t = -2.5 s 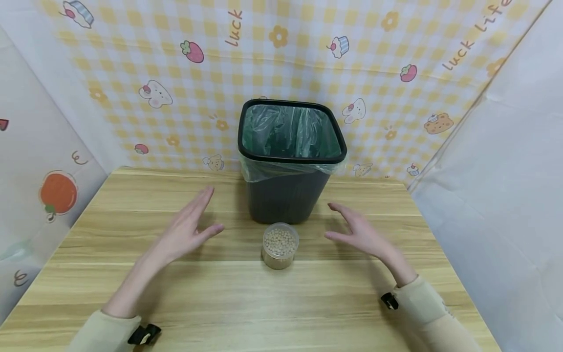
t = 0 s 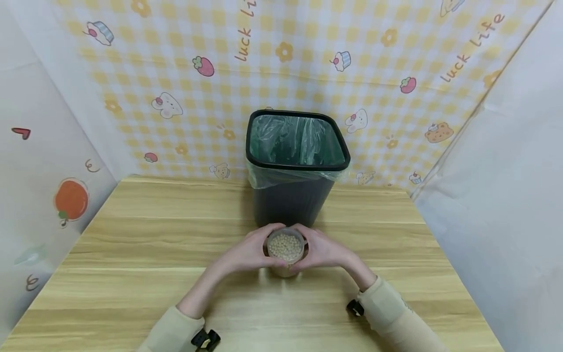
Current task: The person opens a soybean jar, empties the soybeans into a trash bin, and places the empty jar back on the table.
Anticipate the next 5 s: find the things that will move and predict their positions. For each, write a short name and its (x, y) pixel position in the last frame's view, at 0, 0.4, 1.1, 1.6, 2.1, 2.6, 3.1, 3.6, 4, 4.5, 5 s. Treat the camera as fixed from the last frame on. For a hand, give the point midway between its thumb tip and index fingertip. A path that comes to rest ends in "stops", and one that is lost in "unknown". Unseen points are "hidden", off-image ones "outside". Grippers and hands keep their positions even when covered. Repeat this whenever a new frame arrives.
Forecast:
clear plastic jar: (285, 256) (286, 250) (285, 242) (285, 237) (288, 241) (286, 249) (288, 246) (289, 241) stops
clear round jar lid: (286, 245) (286, 240) (283, 234) (282, 227) (288, 230) (284, 240) (282, 240) (281, 234) (279, 230) (276, 227) (273, 226)
soybeans: (285, 249) (286, 244) (284, 236) (284, 231) (288, 236) (284, 243) (285, 243) (285, 239) (283, 235) (285, 235) (289, 232)
left hand: (283, 246) (285, 240) (285, 233) (282, 227) (277, 229) (278, 237) (288, 240) (288, 234) (283, 229) (277, 223) (277, 224)
right hand: (284, 253) (284, 246) (281, 240) (282, 233) (287, 238) (283, 249) (281, 246) (280, 242) (278, 239) (276, 237) (283, 238)

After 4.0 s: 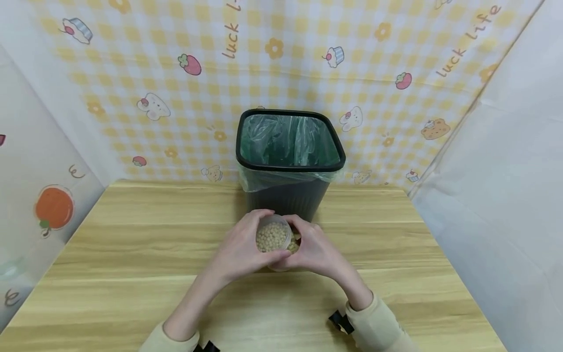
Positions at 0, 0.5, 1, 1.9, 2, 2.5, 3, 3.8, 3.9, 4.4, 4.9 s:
clear plastic jar: (281, 244) (281, 243) (285, 242) (326, 231) (329, 230) (350, 226) (373, 216) (391, 180) (393, 175) (392, 152) (386, 129)
clear round jar lid: (273, 235) (270, 231) (265, 231) (251, 250) (250, 252) (247, 265) (245, 275) (244, 279) stops
soybeans: (277, 240) (279, 239) (284, 236) (326, 229) (329, 227) (350, 223) (373, 211) (391, 177) (393, 173) (391, 150) (385, 128)
left hand: (276, 233) (270, 227) (270, 228) (256, 250) (255, 253) (250, 269) (250, 275) (248, 283) (248, 277) (238, 243) (226, 212)
right hand: (272, 244) (270, 242) (276, 243) (325, 232) (329, 231) (351, 227) (373, 215) (392, 177) (393, 173) (392, 148) (388, 123)

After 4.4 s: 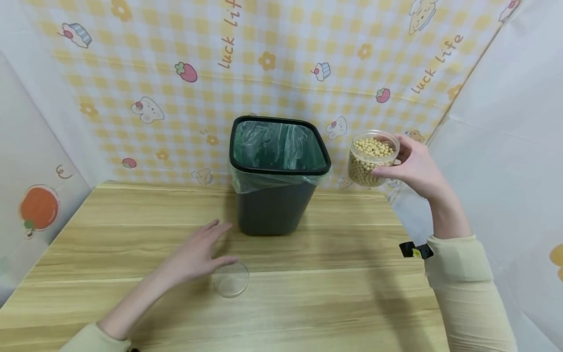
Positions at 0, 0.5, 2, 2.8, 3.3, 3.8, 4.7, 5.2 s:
clear plastic jar: (372, 158) (367, 138) (310, 115) (297, 123) stops
soybeans: (371, 156) (366, 137) (310, 119) (295, 128) (289, 131) stops
left hand: (230, 242) (219, 212) (232, 161) stops
right hand: (372, 155) (368, 132) (303, 111) (288, 121) stops

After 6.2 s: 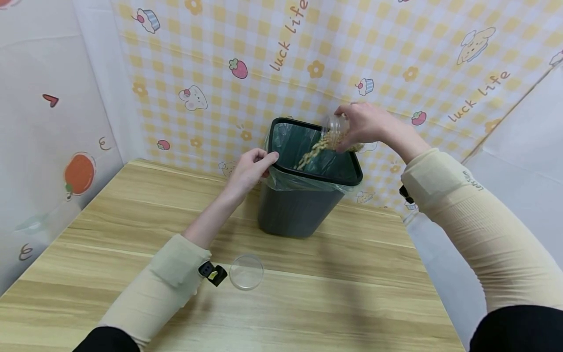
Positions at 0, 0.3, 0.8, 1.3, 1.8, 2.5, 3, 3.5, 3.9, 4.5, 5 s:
clear plastic jar: (340, 132) (340, 131) (339, 130) (336, 131) (332, 131) (325, 133) (326, 133) (347, 124) (378, 131) (404, 171) (368, 218)
right hand: (333, 131) (332, 130) (332, 130) (331, 134) (329, 133) (322, 126) (322, 128) (343, 123) (375, 126) (402, 166) (368, 217)

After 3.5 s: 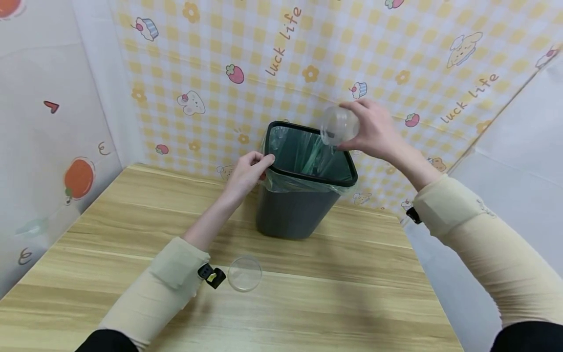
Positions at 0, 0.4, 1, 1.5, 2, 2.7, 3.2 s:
clear plastic jar: (340, 126) (371, 133) (397, 171) (363, 218) (325, 243) (297, 260) (295, 262)
right hand: (337, 125) (368, 128) (395, 166) (363, 216) (324, 244) (296, 261) (294, 264)

